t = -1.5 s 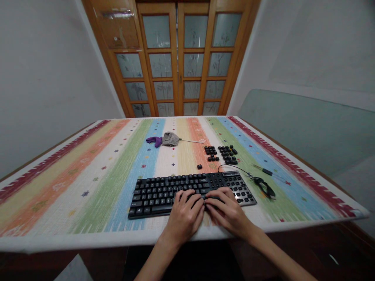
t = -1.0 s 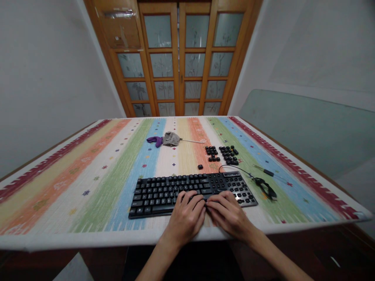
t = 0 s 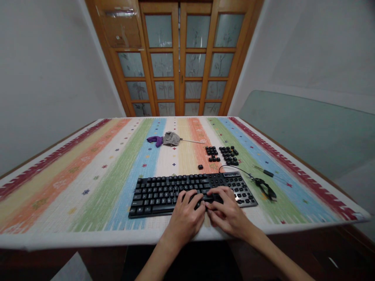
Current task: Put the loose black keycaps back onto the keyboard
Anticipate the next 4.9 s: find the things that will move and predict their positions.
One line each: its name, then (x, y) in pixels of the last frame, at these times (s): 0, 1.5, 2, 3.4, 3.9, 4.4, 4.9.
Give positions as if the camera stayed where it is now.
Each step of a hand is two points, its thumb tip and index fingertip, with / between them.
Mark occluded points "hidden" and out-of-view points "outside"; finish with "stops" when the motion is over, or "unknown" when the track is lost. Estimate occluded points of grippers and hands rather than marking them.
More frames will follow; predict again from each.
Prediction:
black keyboard: (192, 194) (192, 194) (192, 194) (192, 194) (191, 194) (190, 194) (180, 193)
black keycap: (200, 166) (212, 202) (210, 203) (212, 202) hidden hidden hidden
left hand: (202, 209)/(206, 205) (202, 211)/(208, 204) (203, 210)/(209, 204) (210, 208)/(212, 206) (209, 208)/(214, 200) (207, 208)/(213, 201) (192, 205)/(203, 199)
right hand: (211, 209)/(207, 209) (218, 206)/(213, 204) (217, 207)/(210, 203) (220, 208)/(213, 202) (241, 204)/(245, 187) (241, 205)/(246, 186) (230, 203)/(235, 187)

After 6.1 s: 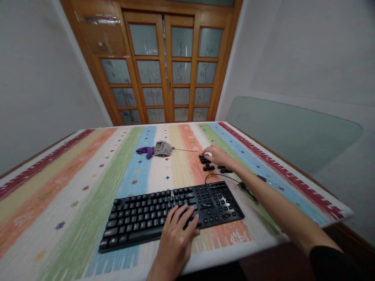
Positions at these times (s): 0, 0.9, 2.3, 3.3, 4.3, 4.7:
black keycap: (200, 156) (200, 155) (194, 181) (195, 184) stops
left hand: (194, 226)/(200, 218) (193, 224)/(199, 216) (193, 187)/(193, 186) stops
right hand: (206, 156)/(202, 156) (203, 156)/(199, 157) (198, 185)/(193, 180) (198, 186)/(194, 183) stops

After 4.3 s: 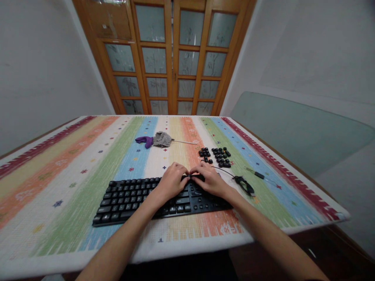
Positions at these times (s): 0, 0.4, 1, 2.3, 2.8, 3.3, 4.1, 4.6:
black keycap: (203, 149) (203, 149) (203, 149) (202, 148) (196, 159) (193, 174) stops
right hand: (193, 177)/(189, 176) (193, 177)/(189, 176) (194, 177)/(192, 177) (203, 149)/(202, 151) (198, 160)/(194, 157) (196, 176)/(192, 174) (198, 176)/(192, 172) (197, 178)/(193, 175)

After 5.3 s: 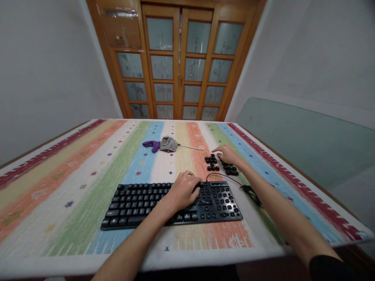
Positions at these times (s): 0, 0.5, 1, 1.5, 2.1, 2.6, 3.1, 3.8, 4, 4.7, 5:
black keycap: (213, 154) (213, 151) (207, 178) (207, 181) (207, 182) (206, 182) (206, 182) (206, 182) (206, 182) (206, 182) hidden
left hand: (199, 189)/(202, 184) (198, 189)/(203, 182) (201, 189)/(207, 183) (202, 191)/(209, 185) (202, 190)/(207, 184) (203, 191)/(208, 185) (204, 191)/(207, 185) (207, 193)/(207, 185) (207, 194)/(207, 185) (206, 193)/(206, 183) (195, 189)/(197, 184)
right hand: (217, 154)/(211, 154) (215, 153)/(211, 154) (211, 182)/(206, 176) (211, 184)/(205, 178) (209, 184)/(204, 179) (210, 184)/(205, 180) (209, 184)/(206, 182) (208, 184)/(204, 183) (208, 184)/(205, 183) (209, 182)/(205, 179) (212, 161)/(210, 161)

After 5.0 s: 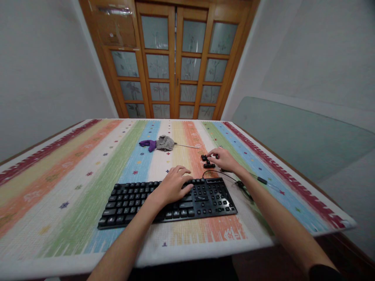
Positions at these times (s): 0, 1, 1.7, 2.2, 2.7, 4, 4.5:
black keycap: (203, 156) (197, 162) (193, 181) (194, 182) (194, 184) hidden hidden
black keycap: (206, 156) (206, 156) (206, 156) (206, 156) (206, 156) (206, 157) (194, 182)
right hand: (208, 159)/(206, 159) (197, 163)/(197, 164) (194, 189)/(192, 188) (196, 186)/(193, 187) (196, 187)/(195, 188) (204, 159)/(203, 160) (198, 188)/(195, 187)

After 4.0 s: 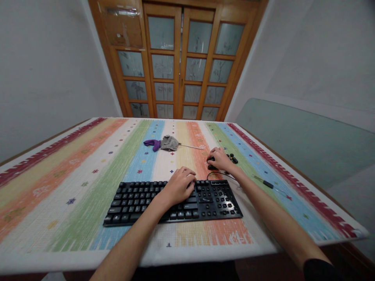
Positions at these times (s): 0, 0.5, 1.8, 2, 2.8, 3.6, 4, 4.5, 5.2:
black keycap: (210, 158) (199, 183) (203, 189) (203, 188) (203, 189) hidden hidden hidden hidden
black keycap: (215, 158) (215, 158) (215, 158) (215, 158) (215, 158) (211, 157) (210, 155) (208, 152) (203, 184)
left hand: (193, 183)/(196, 185) (194, 185)/(197, 186) (200, 192)/(200, 186) (200, 192)/(201, 186) (198, 192)/(200, 187) (196, 188)/(200, 187) (196, 187)/(200, 187) (196, 187)/(200, 186) (200, 192)/(202, 190)
right hand: (208, 161)/(207, 161) (203, 189)/(199, 188) (201, 194)/(204, 198) (201, 194)/(203, 196) (201, 195)/(203, 197) (210, 156)/(209, 159) (210, 157)/(209, 159) (208, 154)/(206, 155) (204, 188)/(201, 189)

